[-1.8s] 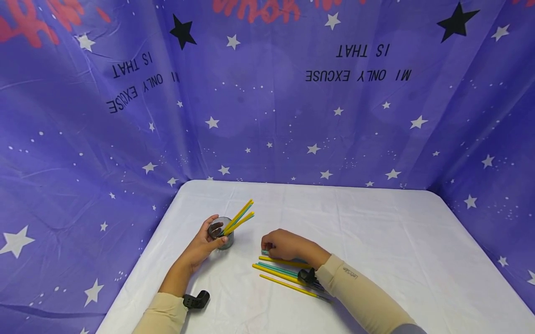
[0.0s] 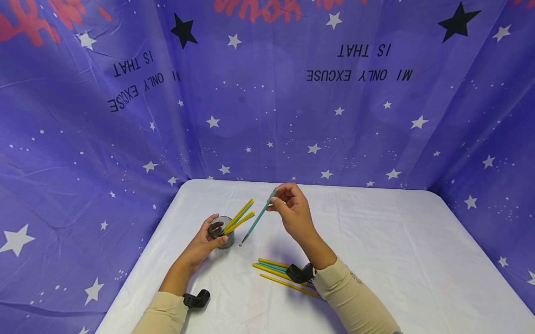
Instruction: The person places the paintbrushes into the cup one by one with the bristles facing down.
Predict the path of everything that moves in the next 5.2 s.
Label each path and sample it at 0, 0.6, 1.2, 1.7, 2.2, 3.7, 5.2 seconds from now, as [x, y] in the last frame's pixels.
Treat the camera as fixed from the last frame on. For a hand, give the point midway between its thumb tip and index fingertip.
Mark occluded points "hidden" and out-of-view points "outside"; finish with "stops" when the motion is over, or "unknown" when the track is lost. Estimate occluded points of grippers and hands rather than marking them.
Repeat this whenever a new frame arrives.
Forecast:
teal paintbrush: [258, 218] [246, 220] [238, 225] stops
yellow paintbrush: [286, 266] [286, 266] [286, 266] [286, 266] [286, 266] [289, 269] [273, 233]
right hand: [273, 196] [267, 206] [255, 216] [246, 229] [262, 250] [266, 264] [265, 212]

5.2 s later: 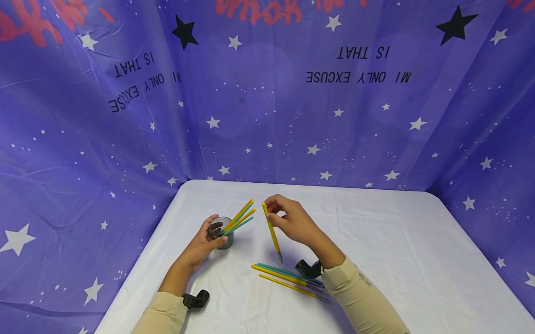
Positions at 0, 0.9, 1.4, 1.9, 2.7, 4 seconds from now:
yellow paintbrush: [273, 232] [262, 209] [250, 217] [241, 224] [233, 229] [232, 229]
right hand: [264, 213] [280, 194] [266, 208] [255, 218] [245, 227] [263, 262]

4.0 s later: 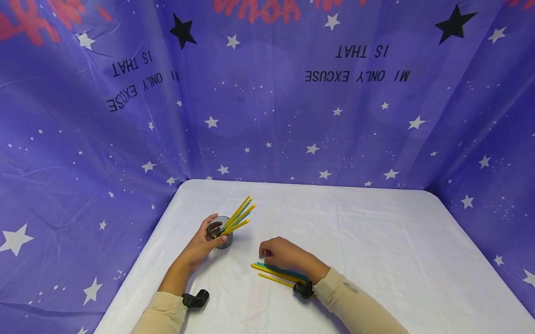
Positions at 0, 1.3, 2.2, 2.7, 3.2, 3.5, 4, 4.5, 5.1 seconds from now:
teal paintbrush: [288, 272] [263, 265] [286, 250] [273, 229] [262, 216] [253, 217] [246, 220] [241, 222] [234, 227]
right hand: [262, 261] [263, 266] [264, 231] [272, 207] [277, 198] [275, 199] [265, 208] [257, 214] [247, 221]

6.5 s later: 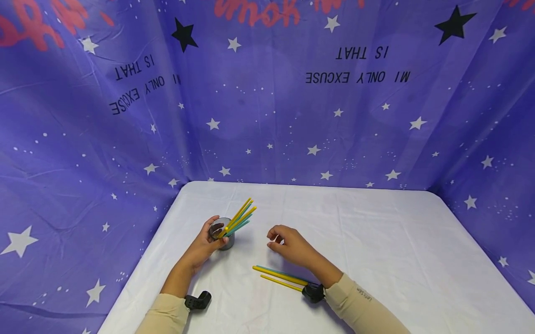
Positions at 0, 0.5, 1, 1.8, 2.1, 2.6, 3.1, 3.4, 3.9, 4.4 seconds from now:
teal paintbrush: [288, 276] [288, 276] [288, 276] [259, 269] [259, 267] [290, 266] [284, 253] [279, 246] [269, 231] [264, 221]
right hand: [268, 244] [269, 259] [265, 267] [261, 270] [262, 269] [260, 253] [264, 233] [265, 224] [271, 210] [278, 204]

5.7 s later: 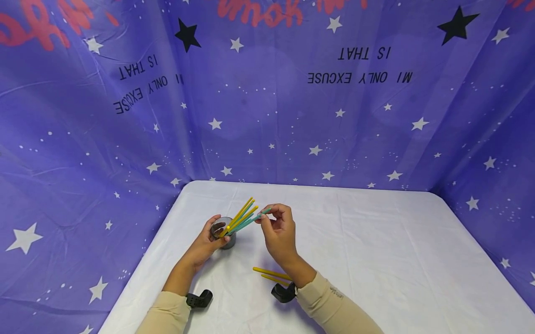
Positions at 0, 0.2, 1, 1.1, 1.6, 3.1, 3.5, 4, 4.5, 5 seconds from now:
teal paintbrush: [247, 223] [241, 225] [233, 230] stops
yellow paintbrush: [285, 277] [285, 277] [285, 277] [285, 277] [285, 277] [283, 277] [283, 268] [283, 256] [274, 244] [263, 225]
right hand: [264, 214] [260, 218] [244, 228] [244, 231] [248, 249] [255, 270] [256, 259] [258, 241] [265, 226] [273, 213]

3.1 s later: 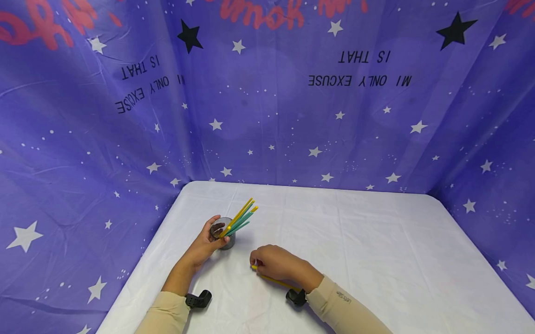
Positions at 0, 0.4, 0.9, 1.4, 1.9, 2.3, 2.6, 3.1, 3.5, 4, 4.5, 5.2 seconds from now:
yellow paintbrush: [283, 277] [284, 269] [283, 256] [275, 244] [264, 225] [259, 221] [254, 221] [247, 223] [242, 228] [235, 231] stops
right hand: [254, 270] [256, 259] [258, 241] [266, 227] [273, 213] [276, 211] [273, 212] [266, 218] [258, 223] [249, 227] [247, 233] [256, 254]

